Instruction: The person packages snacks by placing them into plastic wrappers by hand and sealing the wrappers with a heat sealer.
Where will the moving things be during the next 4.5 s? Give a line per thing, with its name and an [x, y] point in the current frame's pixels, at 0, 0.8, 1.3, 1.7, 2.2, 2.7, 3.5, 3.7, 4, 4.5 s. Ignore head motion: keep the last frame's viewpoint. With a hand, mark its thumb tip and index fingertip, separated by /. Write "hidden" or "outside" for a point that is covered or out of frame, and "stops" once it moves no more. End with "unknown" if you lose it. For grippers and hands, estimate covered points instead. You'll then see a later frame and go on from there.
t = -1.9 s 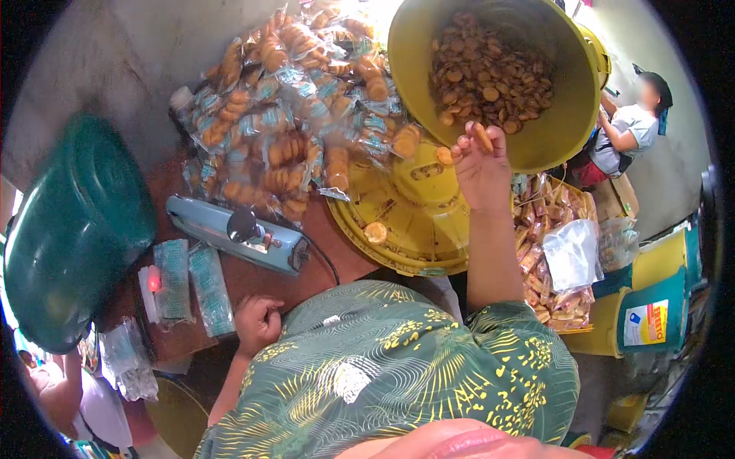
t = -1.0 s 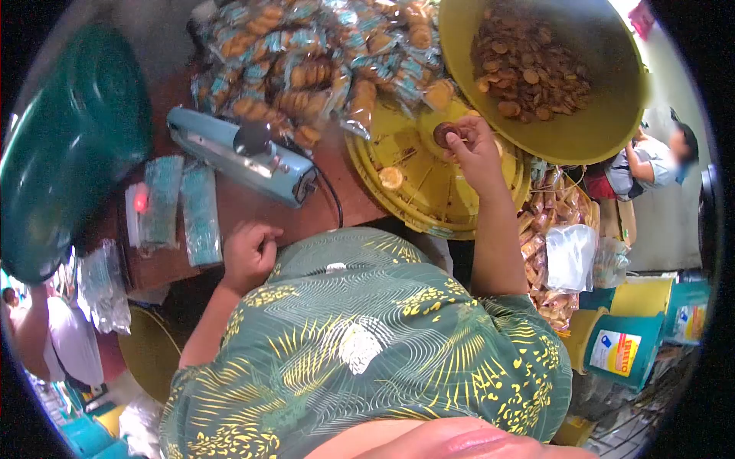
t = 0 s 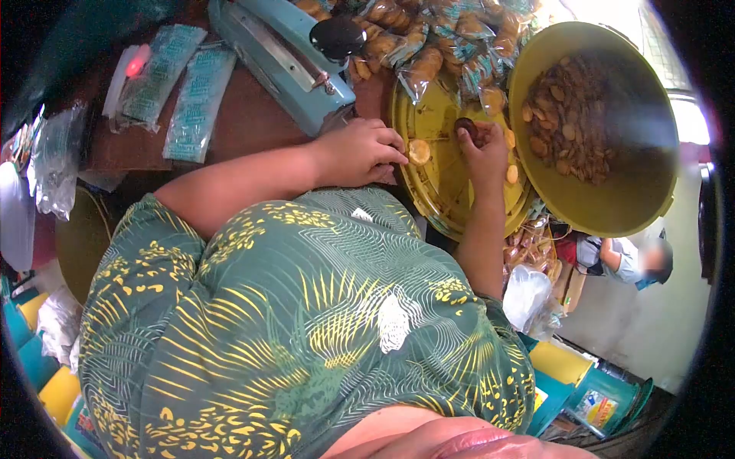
round browned biscuit: [465, 129] [467, 129] [471, 135] [470, 135] [466, 130] [466, 134] [464, 139] [468, 126] [481, 129] [465, 136]
right hand: [460, 131]/[472, 127] [459, 131]/[473, 128] [461, 137]/[474, 130] [462, 140]/[471, 129] [461, 133]/[467, 120] [463, 137]/[467, 125] [465, 136]/[465, 127] [473, 127]/[468, 112] [481, 135]/[485, 115] [462, 145]/[468, 130]

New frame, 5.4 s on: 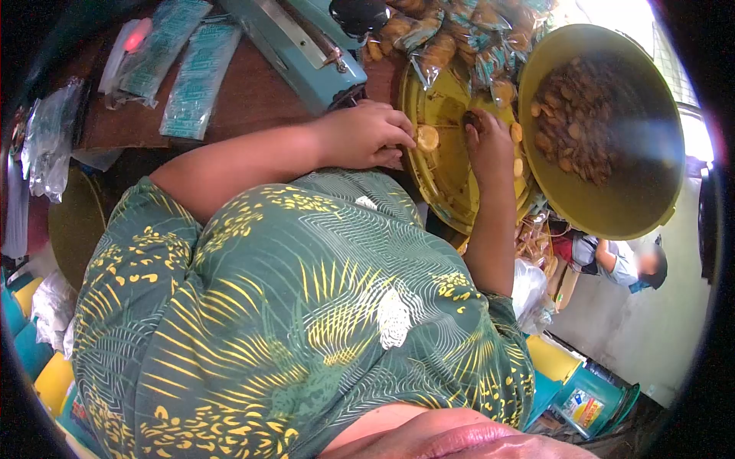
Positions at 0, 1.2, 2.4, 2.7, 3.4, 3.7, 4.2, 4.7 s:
round browned biscuit: [472, 120] [471, 129] [463, 122] [466, 120] [482, 134] [469, 122] [463, 135] [459, 134]
right hand: [473, 129]/[478, 113] [475, 135]/[473, 117] [466, 132]/[469, 116] [467, 131]/[471, 115] [487, 140]/[493, 121] [469, 128]/[475, 116] [467, 135]/[467, 124] [459, 144]/[458, 134]

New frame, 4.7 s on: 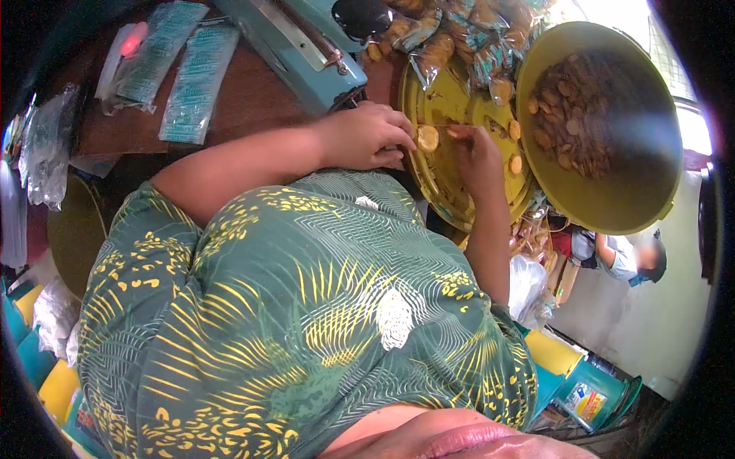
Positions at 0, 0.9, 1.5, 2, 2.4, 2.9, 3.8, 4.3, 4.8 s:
round browned biscuit: [458, 133] [474, 126] [461, 137] [467, 134] [475, 129] [465, 127] [472, 122] [467, 120] [466, 124]
right hand: [459, 143]/[458, 133] [467, 134]/[478, 122] [467, 142]/[463, 133] [464, 143]/[472, 130] [471, 139]/[480, 127] [473, 140]/[467, 129] [465, 128]/[471, 120] [463, 121]/[473, 114] [464, 127]/[470, 116]

